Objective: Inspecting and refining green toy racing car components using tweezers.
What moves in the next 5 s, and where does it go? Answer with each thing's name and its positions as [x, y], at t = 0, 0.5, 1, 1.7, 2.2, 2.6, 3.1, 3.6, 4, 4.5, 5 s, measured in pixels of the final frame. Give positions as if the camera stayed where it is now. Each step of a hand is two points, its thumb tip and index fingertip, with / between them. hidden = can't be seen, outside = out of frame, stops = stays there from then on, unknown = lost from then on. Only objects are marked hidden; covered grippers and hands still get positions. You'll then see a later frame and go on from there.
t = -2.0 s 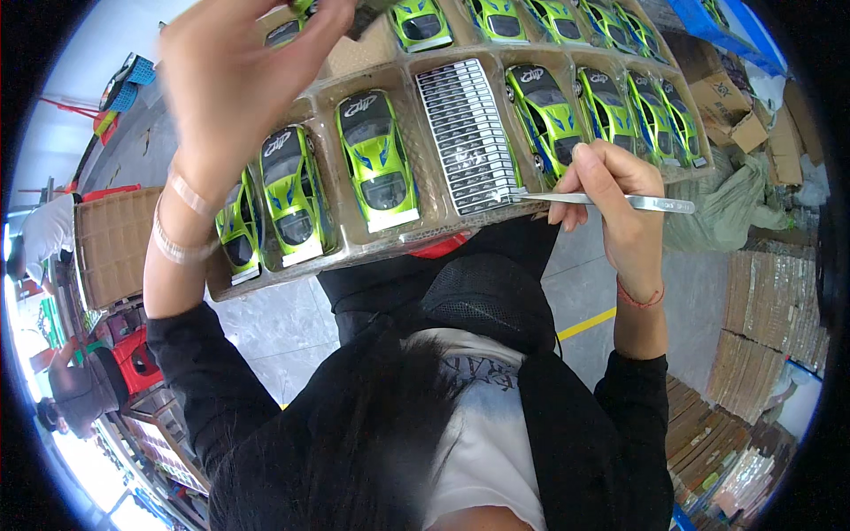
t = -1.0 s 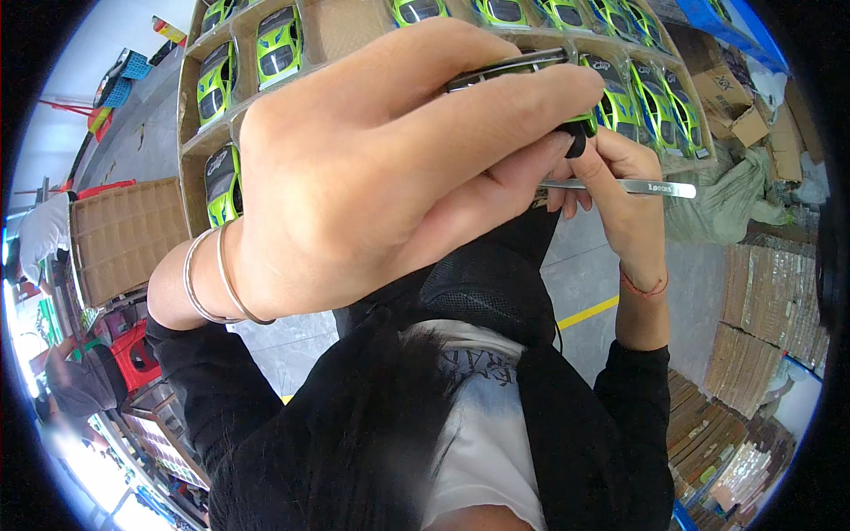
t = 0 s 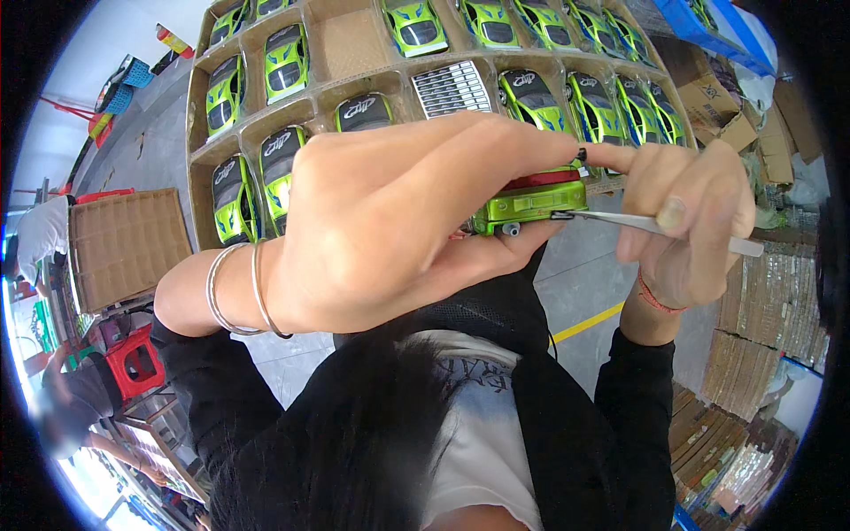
metal tweezers: [661, 227] [656, 234] [658, 229] [679, 153] [584, 178] [577, 131] outside [440, 23] [449, 54] [492, 50] [495, 38]
black and white sticker sheet: [453, 96] [453, 96] [453, 96] [453, 96] [453, 96] [444, 99] outside outside [341, 17] [372, 16] [384, 23]
green toy racing car: [527, 196] [531, 206] [532, 202] [412, 14] [341, 17] stops
left hand: [507, 225]/[548, 137] [505, 247]/[545, 162] [515, 238]/[540, 173] [396, 31]/outside [384, 53]/[407, 24] [437, 74]/[475, 11] [350, 41]/outside [356, 45]/[359, 18] [355, 52]/[353, 35] [355, 52]/[350, 41] [381, 66]/[381, 54]
right hand: [737, 195]/[677, 217] [718, 191]/[654, 215] [711, 177]/[652, 211] [725, 122]/[689, 140] [523, 132]/[521, 130] [516, 119]/[523, 108] outside [393, 57]/outside [398, 76]/[395, 34] [433, 68]/[442, 28] [442, 63]/[444, 23]

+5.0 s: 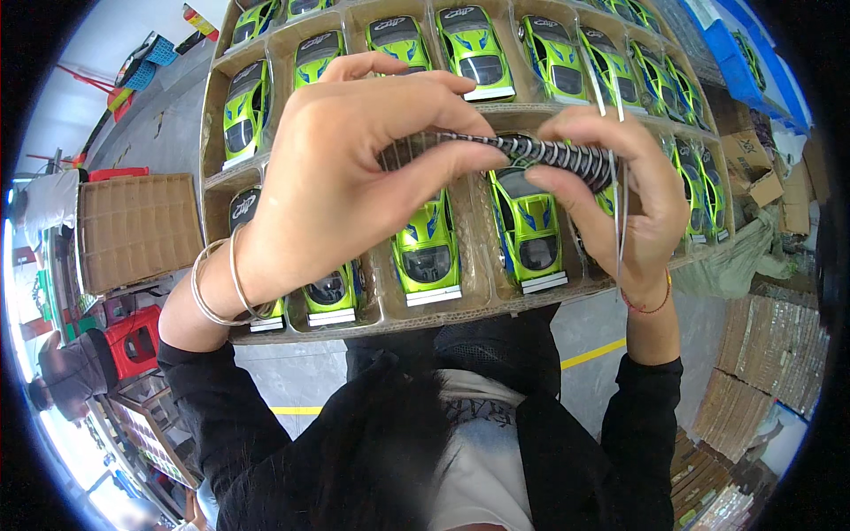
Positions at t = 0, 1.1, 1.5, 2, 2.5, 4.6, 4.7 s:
metal tweezers: [616, 166] [644, 196] [649, 204] [658, 200] [645, 208] [614, 259] [616, 255]
black and white sticker sheet: [511, 149] [526, 174] [526, 175] [511, 156] [523, 168] [537, 262] [538, 260]
left hand: [468, 166]/[470, 151] [477, 192]/[494, 169] [477, 186]/[492, 161] [479, 183]/[472, 167] [488, 189]/[480, 178] [506, 248]/[531, 219] [505, 257]/[530, 228]
right hand: [540, 171]/[562, 127] [564, 186]/[590, 142] [576, 182]/[605, 162] [579, 179]/[611, 137] [563, 191]/[589, 142] [576, 233]/[582, 216] [576, 228]/[581, 210]

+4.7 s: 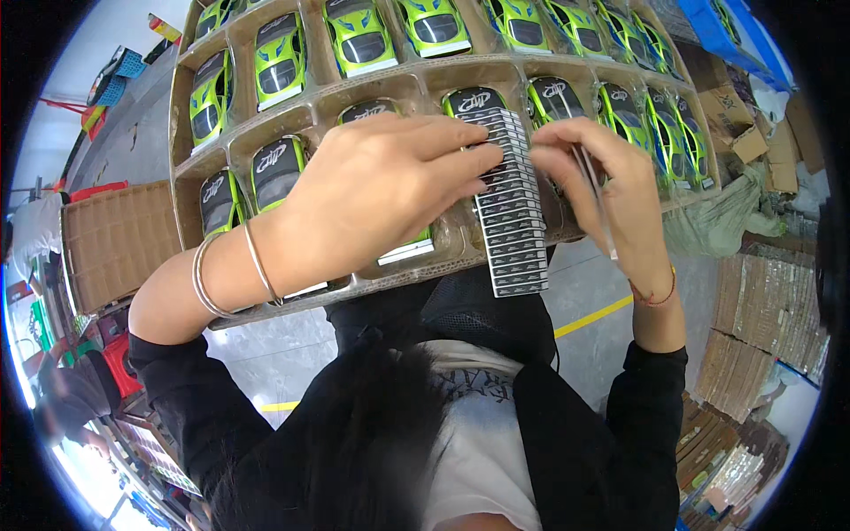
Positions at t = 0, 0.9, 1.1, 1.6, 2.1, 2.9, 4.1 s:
metal tweezers: [591, 183] [560, 79] [557, 79] [546, 75] [559, 73] [618, 71] [660, 114]
black and white sticker sheet: [510, 203] [501, 179] stops
green toy racing car: [279, 60] [279, 60] [279, 60] [279, 60] [268, 59] [248, 4] [516, 98]
left hand: [468, 193]/[489, 158] [459, 180]/[471, 132] [456, 179]/[470, 132] [441, 180]/[458, 132] [233, 120]/[250, 103] unknown
right hand: [543, 159]/[545, 138] [525, 43]/[501, 81] [522, 44]/[502, 82] [525, 37]/[497, 83] [569, 21]/[520, 60] [652, 26]/[590, 50] [718, 89]/[628, 111]

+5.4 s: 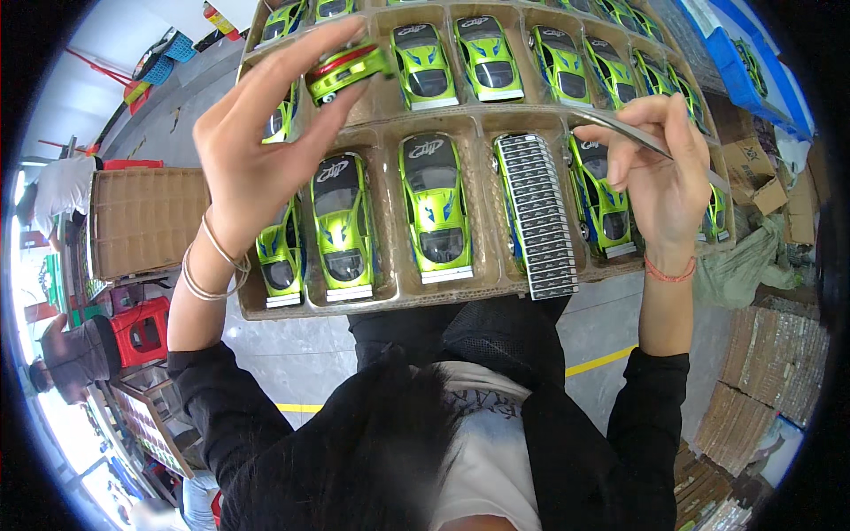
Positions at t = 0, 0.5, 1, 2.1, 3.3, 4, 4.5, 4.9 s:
metal tweezers: [651, 143] [613, 145] [608, 149] [621, 143] [657, 181] [658, 182] [663, 180] [545, 264]
black and white sticker sheet: [538, 215] [538, 215] [538, 215] [538, 215] [538, 215] [538, 215] [538, 215] [505, 210]
green toy racing car: [347, 72] [331, 84] stops
green toy racing car: [280, 117] [261, 106] [258, 99] [558, 90] hidden [559, 142] [554, 143] [258, 89]
left hand: [351, 96]/[353, 30] [231, 153]/[248, 127] [253, 120]/[252, 96] [577, 108]/[592, 59] unknown
right hand: [699, 112]/[625, 113] [638, 100]/[575, 123] [602, 109]/[563, 137] [583, 108]/[565, 135] [697, 157]/[642, 174] [693, 154]/[642, 172] [713, 159]/[651, 162] [505, 303]/[521, 248]

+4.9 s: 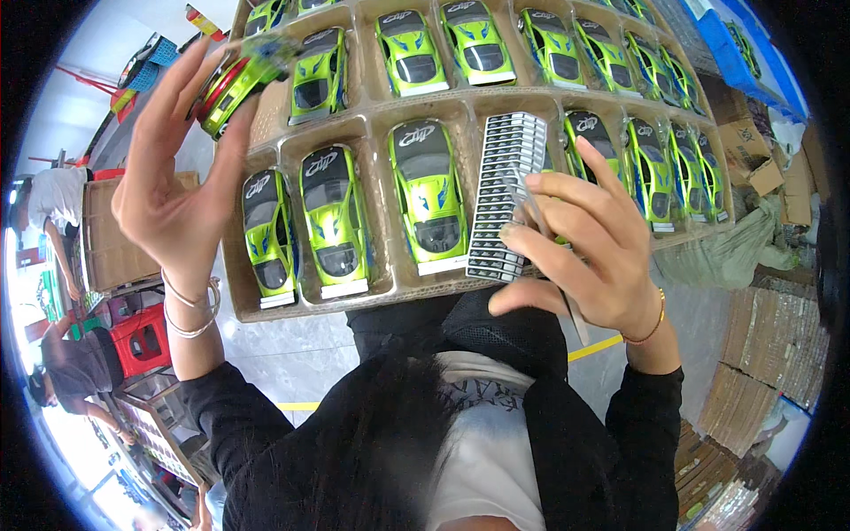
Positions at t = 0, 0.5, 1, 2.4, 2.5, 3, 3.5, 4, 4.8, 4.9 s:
metal tweezers: [552, 252] [573, 295] [621, 178] [611, 122] [616, 127] [660, 176] [661, 174] [659, 176] stops
black and white sticker sheet: [505, 196] [509, 203] [515, 215] [542, 179] [534, 180] [523, 202] stops
green toy racing car: [243, 84] [254, 100] stops
green toy racing car: [267, 236] [267, 236] [248, 218] [523, 49] [527, 50] [555, 122] stops
left hand: [250, 105]/[201, 47] [232, 304]/[231, 283] [215, 292]/[229, 271] [553, 85]/[550, 28] [552, 83]/[553, 24] [541, 138]/[581, 79] stops
right hand: [510, 295]/[527, 236] [549, 288]/[535, 263] [607, 149]/[564, 141] [584, 86]/[559, 112] [589, 92]/[564, 117] [715, 162]/[653, 167] [715, 157]/[648, 161] [712, 165]/[642, 162] stops

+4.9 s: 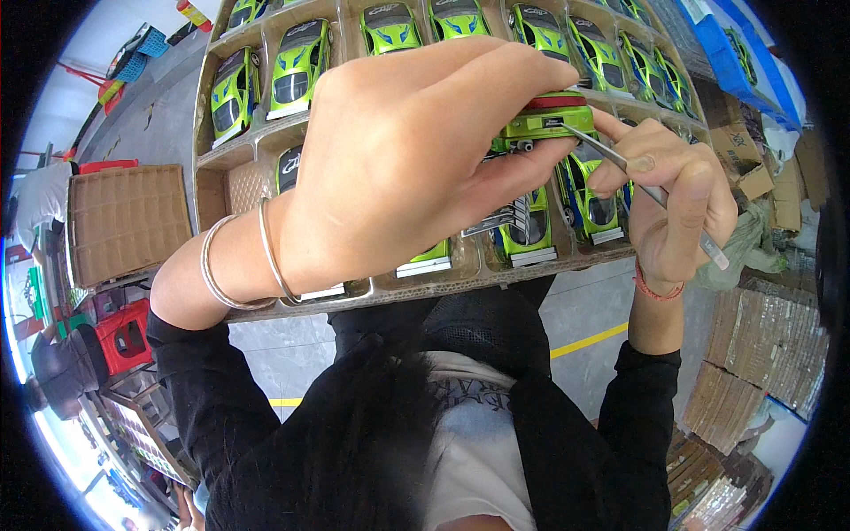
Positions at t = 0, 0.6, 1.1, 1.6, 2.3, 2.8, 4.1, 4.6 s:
metal tweezers: [651, 189] [656, 190] [705, 150] [544, 243] [624, 211] [613, 140] [673, 167] [673, 165]
black and white sticker sheet: [499, 218] [499, 218] [499, 218] [488, 199] [514, 204] stops
green toy racing car: [546, 118] [558, 124] [580, 104] [221, 296] [229, 249] stops
green toy racing car: [303, 216] [303, 216] [303, 216] [303, 216] [303, 216] [331, 80] [547, 111] [544, 109]
left hand: [523, 141]/[567, 74] [525, 149]/[547, 100] [477, 154]/[524, 95] [224, 321]/[199, 305] [301, 320]/[316, 297] [304, 67]/outside [520, 133]/[563, 59] [520, 134]/[561, 59]
right hand: [715, 185]/[638, 175] [718, 182]/[635, 171] [777, 192]/[702, 156] [504, 283]/[505, 243] [612, 198]/[578, 169] [585, 105]/[561, 129] [711, 154]/[661, 152] [709, 155]/[659, 154]

